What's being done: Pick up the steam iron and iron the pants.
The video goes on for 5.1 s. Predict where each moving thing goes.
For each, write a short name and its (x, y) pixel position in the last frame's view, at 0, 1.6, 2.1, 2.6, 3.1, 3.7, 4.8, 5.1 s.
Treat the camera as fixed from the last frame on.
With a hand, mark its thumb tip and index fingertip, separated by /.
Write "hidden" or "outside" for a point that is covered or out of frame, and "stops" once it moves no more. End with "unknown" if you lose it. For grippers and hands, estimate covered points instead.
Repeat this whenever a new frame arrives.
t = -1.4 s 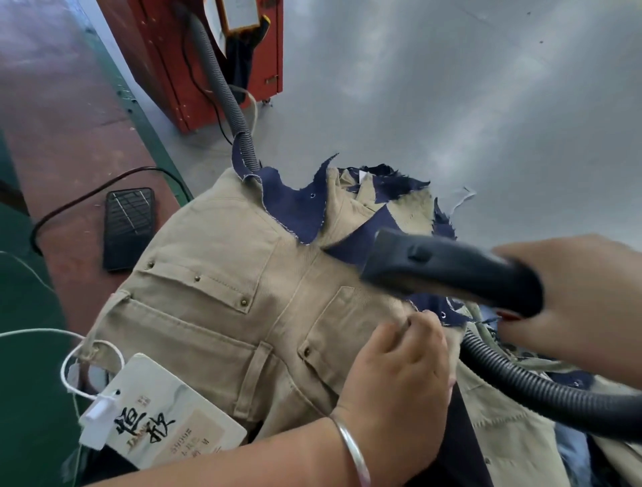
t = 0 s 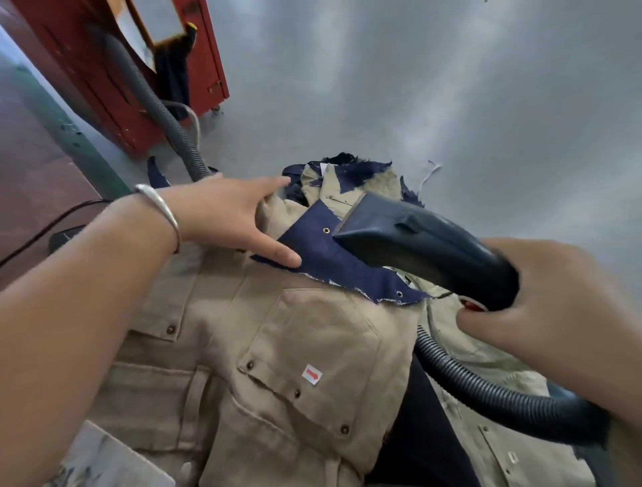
black handheld steam iron with hose: (431, 249) hidden (446, 226) (384, 219) (512, 188) (555, 153) (458, 184) (374, 234)
khaki short pants with navy trim: (261, 331) (226, 313) (222, 317) (221, 319) (220, 318) (294, 321) (355, 308) (364, 312)
left hand: (304, 264)/(287, 184) (358, 296)/(324, 255) (342, 307)/(292, 263) (344, 302)/(295, 262) (340, 281)/(311, 254) (306, 263)/(307, 250) (376, 370)/(333, 302) (404, 353)/(365, 336)

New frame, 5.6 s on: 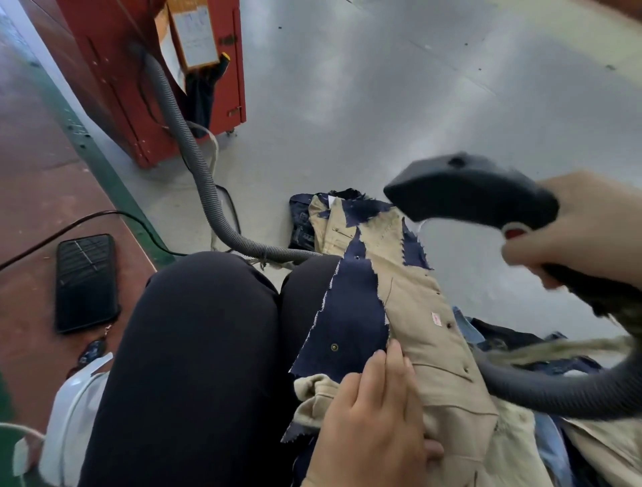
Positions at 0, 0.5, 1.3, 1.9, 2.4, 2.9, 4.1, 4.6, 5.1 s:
black handheld steam iron with hose: (476, 193) (389, 217) (373, 192) (481, 218) (486, 237) (544, 272) (472, 178) (503, 200) (538, 226)
khaki short pants with navy trim: (396, 346) (390, 348) (388, 355) (381, 365) (367, 364) (329, 341) (231, 300) (276, 331) (323, 364)
left hand: (435, 422)/(391, 374) (435, 413)/(389, 373) (419, 426)/(397, 377) (294, 369)/(319, 349) (292, 376)/(297, 345) (481, 371)/(462, 356) unknown
right hand: (511, 264)/(505, 248) (421, 258)/(419, 251) (399, 233)/(404, 222) (461, 275)/(496, 273) (460, 310)/(503, 300) (490, 341)/(509, 338) (448, 260)/(414, 211) unknown

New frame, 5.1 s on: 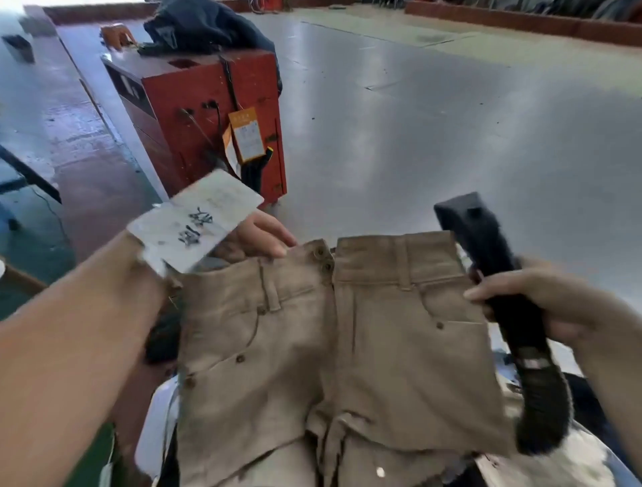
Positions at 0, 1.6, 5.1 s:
black handheld steam iron with hose: (487, 246) (519, 283) (394, 328)
khaki short pants with navy trim: (336, 362) (312, 311) (300, 357)
left hand: (293, 262)/(292, 248) (311, 309)/(325, 297) (387, 398)/(415, 435)
right hand: (468, 320)/(468, 299) (500, 371)/(480, 329) (421, 364)/(404, 336)

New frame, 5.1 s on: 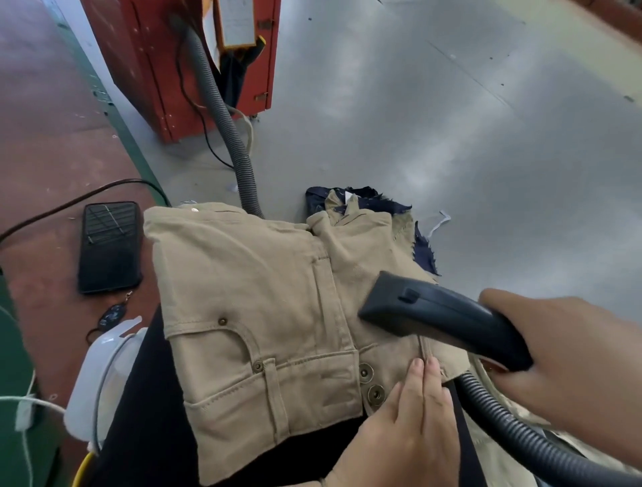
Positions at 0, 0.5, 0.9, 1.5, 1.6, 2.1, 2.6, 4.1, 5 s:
black handheld steam iron with hose: (446, 316) (450, 193) (514, 268) (401, 286) (384, 242) (554, 219) (419, 319) (522, 286) (445, 250)
khaki short pants with navy trim: (296, 321) (305, 310) (304, 313) (297, 315) (301, 314) (313, 306) (304, 305) (312, 306) (310, 306)
left hand: (409, 389)/(423, 423) (433, 445)/(431, 410) (416, 469)/(419, 409) (408, 411)/(405, 421) (408, 408)/(407, 423) (418, 416)/(416, 438) (419, 450)/(414, 445) (408, 418)/(410, 434) (407, 417)/(409, 435)
right hand: (477, 367)/(462, 331) (469, 241)/(476, 225) (529, 336)/(531, 297) (436, 326)/(441, 302) (419, 277)/(432, 266) (584, 317)/(588, 262) (455, 374)/(459, 347) (542, 348)/(529, 304) (472, 316)/(469, 278)

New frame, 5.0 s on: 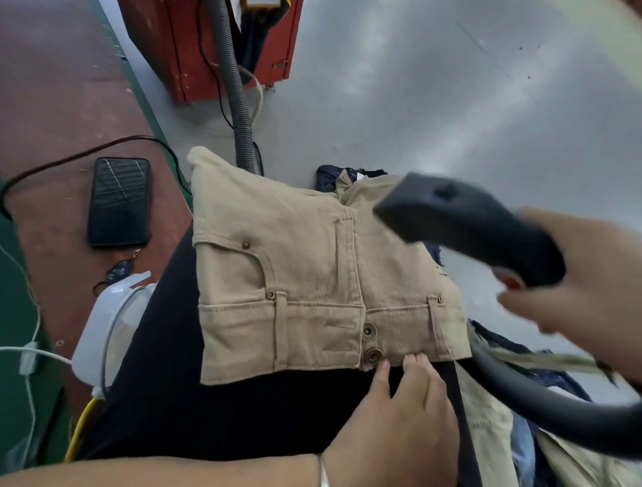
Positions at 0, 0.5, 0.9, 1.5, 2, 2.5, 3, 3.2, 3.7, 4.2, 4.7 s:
black handheld steam iron with hose: (471, 226) (372, 206) (464, 246) (441, 157) (401, 272) (462, 168) (550, 214) (555, 258) (475, 264) (502, 211) (501, 275)
khaki short pants with navy trim: (321, 276) (326, 275) (326, 274) (322, 271) (319, 273) (328, 269) (343, 272) (360, 279) (344, 280) (345, 270) (342, 276)
left hand: (412, 388)/(408, 408) (421, 429)/(409, 418) (416, 394)/(409, 414) (409, 396)/(405, 413) (409, 389)/(404, 409) (418, 394)/(420, 395) (425, 318)/(426, 328) (463, 383)/(453, 341) (440, 399)/(422, 359) (436, 407)/(435, 367) (432, 400)/(432, 365)
right hand: (491, 294)/(493, 256) (403, 235)/(408, 225) (481, 302)/(479, 264) (461, 201)/(463, 188) (436, 311)/(442, 293) (476, 235)/(483, 212) (568, 308)/(582, 250) (587, 352)/(573, 290) (503, 322)/(497, 299) (509, 279)/(512, 247) (524, 354)/(504, 305)

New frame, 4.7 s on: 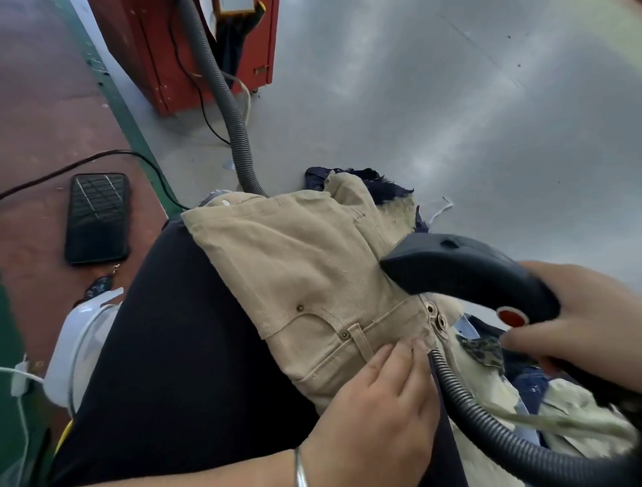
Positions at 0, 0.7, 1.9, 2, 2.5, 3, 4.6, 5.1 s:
black handheld steam iron with hose: (471, 273) (599, 204) (530, 283) (535, 285) (417, 264) (486, 238) (449, 263) hidden
khaki short pants with navy trim: (316, 281) (325, 276) (339, 262) (337, 261) (321, 254) (331, 260) (351, 308) (375, 308)
left hand: (410, 406)/(411, 369) (406, 419)/(407, 376) (394, 344)/(400, 324) (391, 369)/(393, 351) (387, 369)/(386, 352) (400, 370)/(393, 364) (431, 429)/(427, 425) (411, 466)/(411, 442)
right hand: (497, 355)/(475, 304) (597, 297)/(629, 301) (559, 375)/(574, 315) (571, 392)/(571, 319) (454, 324)/(453, 303) (511, 326)/(497, 267) (475, 325)/(474, 304) unknown

